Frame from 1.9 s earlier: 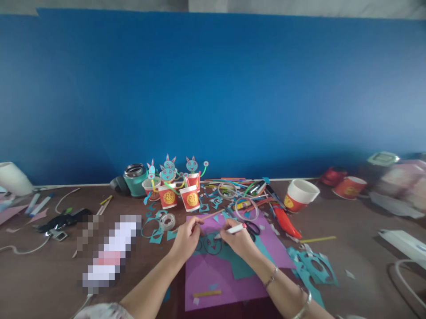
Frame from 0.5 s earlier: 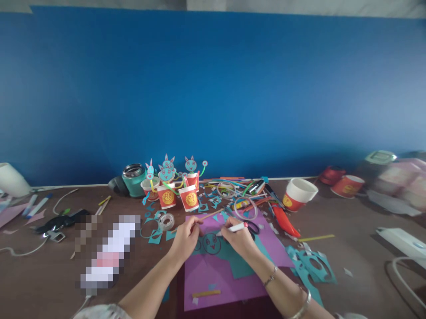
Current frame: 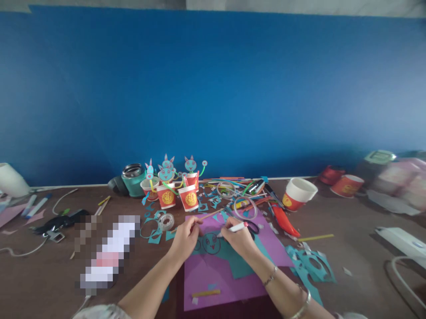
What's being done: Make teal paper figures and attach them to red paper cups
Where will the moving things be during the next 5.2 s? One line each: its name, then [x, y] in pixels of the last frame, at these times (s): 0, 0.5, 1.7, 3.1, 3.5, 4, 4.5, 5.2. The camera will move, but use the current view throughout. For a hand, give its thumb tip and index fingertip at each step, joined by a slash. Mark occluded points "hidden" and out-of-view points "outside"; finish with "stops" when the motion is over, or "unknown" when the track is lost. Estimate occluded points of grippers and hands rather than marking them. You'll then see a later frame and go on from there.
white marker with red end: [234, 229] [230, 233] [228, 232] [227, 233] [230, 225] [232, 225] [233, 226] [227, 233]
right hand: [224, 230]/[229, 234] [218, 232]/[224, 237] [215, 232]/[222, 237] [212, 234]/[219, 239] [221, 217]/[227, 229] [223, 219]/[224, 228] [225, 217]/[230, 230] [216, 233]/[221, 239]

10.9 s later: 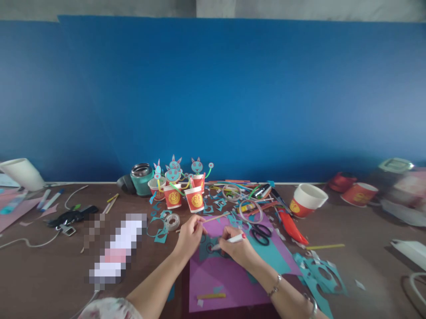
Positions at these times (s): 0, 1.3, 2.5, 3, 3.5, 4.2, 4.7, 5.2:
white marker with red end: [230, 240] [228, 227] [223, 231] stops
right hand: [222, 241]/[225, 246] [219, 226]/[223, 229] [215, 231]/[218, 235] stops

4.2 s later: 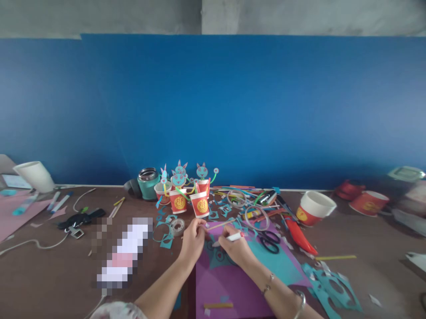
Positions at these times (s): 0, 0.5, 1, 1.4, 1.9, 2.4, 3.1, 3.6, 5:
white marker with red end: [230, 238] [230, 237] [230, 238] [230, 238] [230, 238] [230, 238] [233, 233] [250, 224] [230, 238]
left hand: [202, 227]/[205, 225] [202, 227]/[206, 225] [202, 227]/[206, 225] [202, 228]/[206, 225] [203, 228]/[206, 225] [203, 228]/[206, 225] [203, 226]/[206, 224] [204, 226]/[205, 216] [201, 219]/[202, 216]
right hand: [222, 238]/[226, 242] [222, 237]/[226, 241] [222, 238]/[225, 242] [222, 237]/[225, 242] [221, 238]/[224, 243] [221, 238]/[225, 243] [225, 231]/[230, 236] [241, 213]/[247, 227] [219, 235]/[224, 241]

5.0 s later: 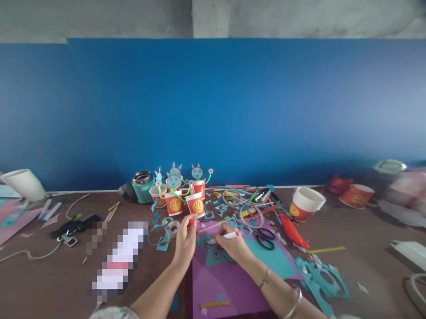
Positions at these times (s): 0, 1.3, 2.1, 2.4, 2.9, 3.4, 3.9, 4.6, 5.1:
white marker with red end: [226, 237] [222, 251] [234, 266] [238, 238] [212, 213] stops
red marker cap: [192, 222] [200, 232] [210, 243] [221, 224] [218, 223] stops
black-handled scissors: [261, 236] [261, 236] [261, 236] [261, 236] [261, 236] [261, 237] [266, 239] [252, 251] [254, 258]
left hand: [196, 220]/[198, 217] [197, 224]/[208, 231] [204, 233]/[210, 256] [195, 223]/[206, 243] [219, 257]/[224, 245] [222, 264]/[228, 246] [186, 226]/[189, 218] [228, 265]/[225, 242] [229, 275]/[218, 256]
right hand: [215, 235]/[219, 240] [212, 244]/[211, 248] [215, 252]/[204, 237] [226, 225]/[220, 220] [238, 219]/[236, 217] [269, 243]/[257, 228] [273, 247]/[262, 235] [249, 256]/[247, 252] [254, 252]/[253, 261]

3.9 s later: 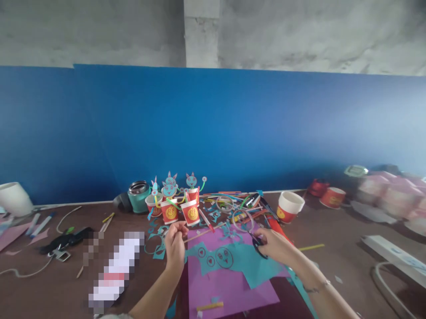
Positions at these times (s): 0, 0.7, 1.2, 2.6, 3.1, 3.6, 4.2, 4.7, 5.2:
teal paper sheet with drawn face: [241, 260] [238, 257] [238, 254] [223, 226] [222, 226] stops
black-handled scissors: [257, 242] [244, 253] [245, 258] [237, 251] [236, 249] stops
left hand: [182, 234]/[185, 225] [223, 269]/[219, 247] [224, 278]/[213, 261] [215, 240]/[211, 244] [216, 240]/[212, 244] [216, 240]/[214, 244] [218, 241]/[214, 244] [217, 240]/[211, 245] [211, 236]/[206, 242]
right hand: [263, 249]/[253, 239] [241, 258]/[240, 255] [245, 253]/[245, 262] [230, 250]/[223, 250] [229, 252]/[219, 238] [227, 250]/[218, 241] [226, 252]/[219, 240] [225, 252]/[225, 253] [227, 253]/[230, 258]

